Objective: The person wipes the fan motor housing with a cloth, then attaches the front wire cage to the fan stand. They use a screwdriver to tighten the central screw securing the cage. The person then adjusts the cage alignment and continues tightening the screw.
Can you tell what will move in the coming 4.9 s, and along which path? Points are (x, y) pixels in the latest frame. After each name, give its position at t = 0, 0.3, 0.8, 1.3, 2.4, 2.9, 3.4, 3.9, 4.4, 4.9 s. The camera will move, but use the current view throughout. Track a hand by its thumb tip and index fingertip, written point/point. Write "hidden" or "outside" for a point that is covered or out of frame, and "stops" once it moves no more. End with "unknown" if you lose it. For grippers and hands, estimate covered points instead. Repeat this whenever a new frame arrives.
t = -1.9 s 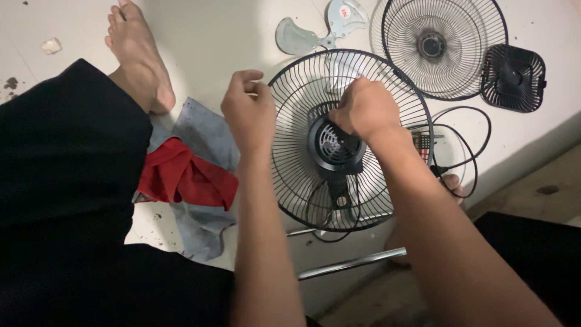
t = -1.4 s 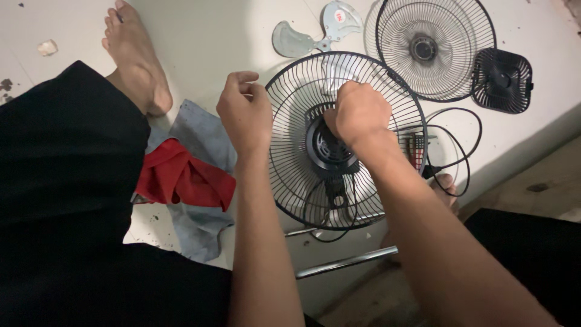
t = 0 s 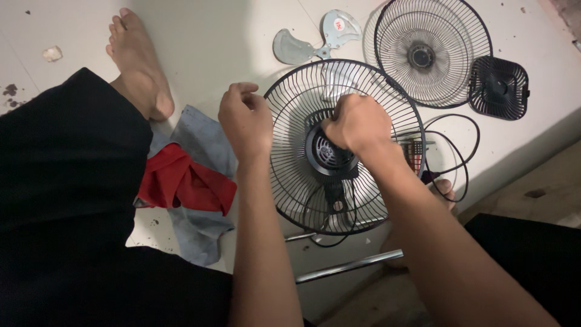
screwdriver with American flag handle: (415, 156) (415, 156) (415, 156) (415, 156) (407, 152) (469, 103) (409, 86) (401, 88) (368, 112) (368, 105)
left hand: (252, 98)/(254, 90) (262, 109)/(252, 97) (269, 108)/(262, 101) (269, 108)/(263, 101) (263, 112)/(260, 104) (266, 115)/(253, 102) (265, 116)/(256, 108) (267, 116)/(256, 108) (267, 116)/(259, 110) (268, 116)/(263, 112)
right hand: (326, 125)/(341, 119) (325, 121)/(344, 118) (323, 120)/(341, 116) (323, 118)/(340, 113) (404, 156)/(416, 151) (461, 113)/(468, 98) (407, 76)/(406, 70) (398, 89)/(445, 54) (357, 118)/(351, 96) (342, 90)/(344, 101)

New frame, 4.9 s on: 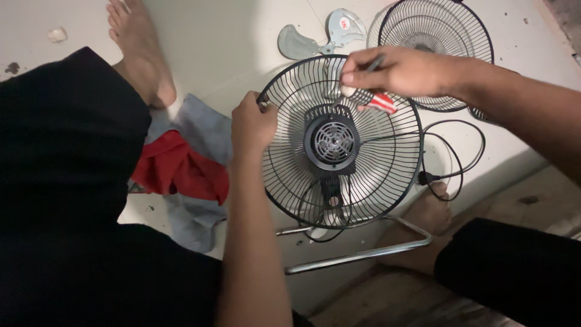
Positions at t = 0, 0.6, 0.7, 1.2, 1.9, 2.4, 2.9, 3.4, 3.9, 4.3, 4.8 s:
screwdriver with American flag handle: (368, 97) (400, 107) (399, 98) (392, 106) (375, 96) (359, 99) (360, 99) (358, 100) (355, 98) (356, 99) (354, 103)
right hand: (343, 81)/(345, 93) (405, 38)/(351, 92) (426, 13)/(361, 79) (403, 44)/(356, 88) (376, 117)/(359, 97) (366, 114)/(345, 99) (366, 115)/(345, 99) (365, 115)/(342, 98) (364, 109)/(334, 99) (366, 112)/(339, 98) (366, 114)/(337, 103)

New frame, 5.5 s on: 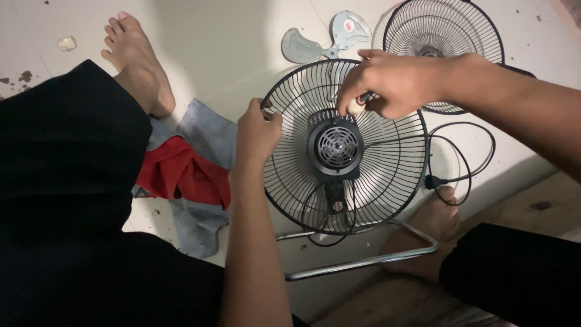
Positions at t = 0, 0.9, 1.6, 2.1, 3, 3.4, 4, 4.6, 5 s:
screwdriver with American flag handle: (360, 104) (367, 107) (376, 106) (375, 108) (360, 107) (358, 108) (371, 113) (350, 128) (333, 132)
right hand: (372, 111)/(340, 113) (354, 122)/(357, 115) (359, 118)/(354, 105) (360, 117)/(349, 98) (370, 117)/(344, 111) (376, 112)/(341, 111) (341, 120)/(329, 105) (358, 114)/(330, 103) (355, 129)/(344, 108)

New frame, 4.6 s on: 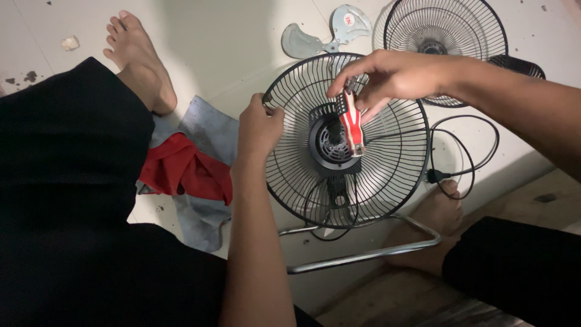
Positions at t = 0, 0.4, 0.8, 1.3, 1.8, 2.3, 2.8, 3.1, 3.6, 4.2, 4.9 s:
screwdriver with American flag handle: (350, 121) (333, 125) (332, 85) (335, 83) (341, 104) (353, 129) (346, 127) (337, 129) (335, 106) (323, 95) (340, 90)
left hand: (278, 108)/(271, 103) (278, 110)/(271, 105) (279, 109)/(267, 100) (312, 100)/(319, 78) (341, 123)/(336, 95) (352, 120)/(344, 94) (347, 125)/(341, 87) (347, 120)/(336, 103) (337, 104)/(328, 98) (311, 85)/(313, 92) (317, 96)/(331, 118)
right hand: (359, 106)/(331, 96) (355, 122)/(345, 101) (361, 100)/(351, 80) (345, 124)/(324, 99) (342, 124)/(343, 96) (339, 100)/(376, 96) (351, 101)/(332, 95) (355, 104)/(351, 96) (352, 116)/(334, 87) (383, 107)/(322, 109) (358, 123)/(328, 109)

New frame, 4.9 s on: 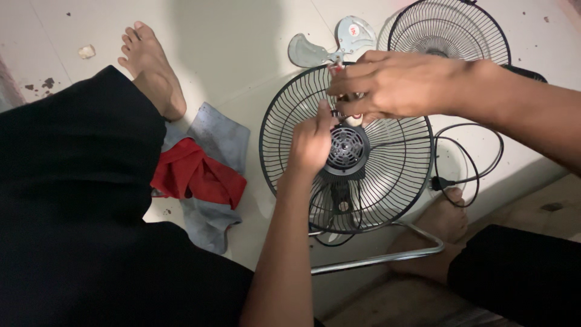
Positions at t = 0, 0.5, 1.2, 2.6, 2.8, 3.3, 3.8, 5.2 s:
screwdriver with American flag handle: (346, 94) (352, 112) (383, 120) (374, 104) (372, 103) (369, 108) (362, 104) (368, 102)
left hand: (323, 100)/(336, 122) (325, 98)/(336, 124) (328, 98)/(340, 117) (278, 119)/(283, 113) stops
right hand: (364, 126)/(334, 113) (350, 131)/(356, 107) (358, 124)/(358, 100) (376, 118)/(362, 101) (374, 118)/(361, 100) (376, 118)/(351, 103) (380, 114)/(353, 107) (391, 113)/(354, 96)

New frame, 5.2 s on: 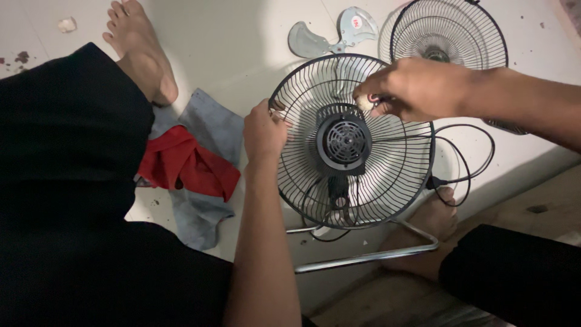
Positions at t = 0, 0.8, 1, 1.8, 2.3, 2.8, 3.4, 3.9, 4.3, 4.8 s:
screwdriver with American flag handle: (369, 102) (367, 101) (365, 103) (381, 123) (372, 100) (369, 102) (367, 101) (368, 101) (366, 101) (359, 111)
right hand: (391, 114)/(355, 94) (387, 114)/(355, 95) (395, 113)/(360, 95) (370, 100)/(373, 101) (374, 118)/(357, 93) (373, 120)/(356, 92) (369, 119)/(358, 93) (368, 121)/(354, 96) (369, 117)/(357, 100) (371, 100)/(338, 101)

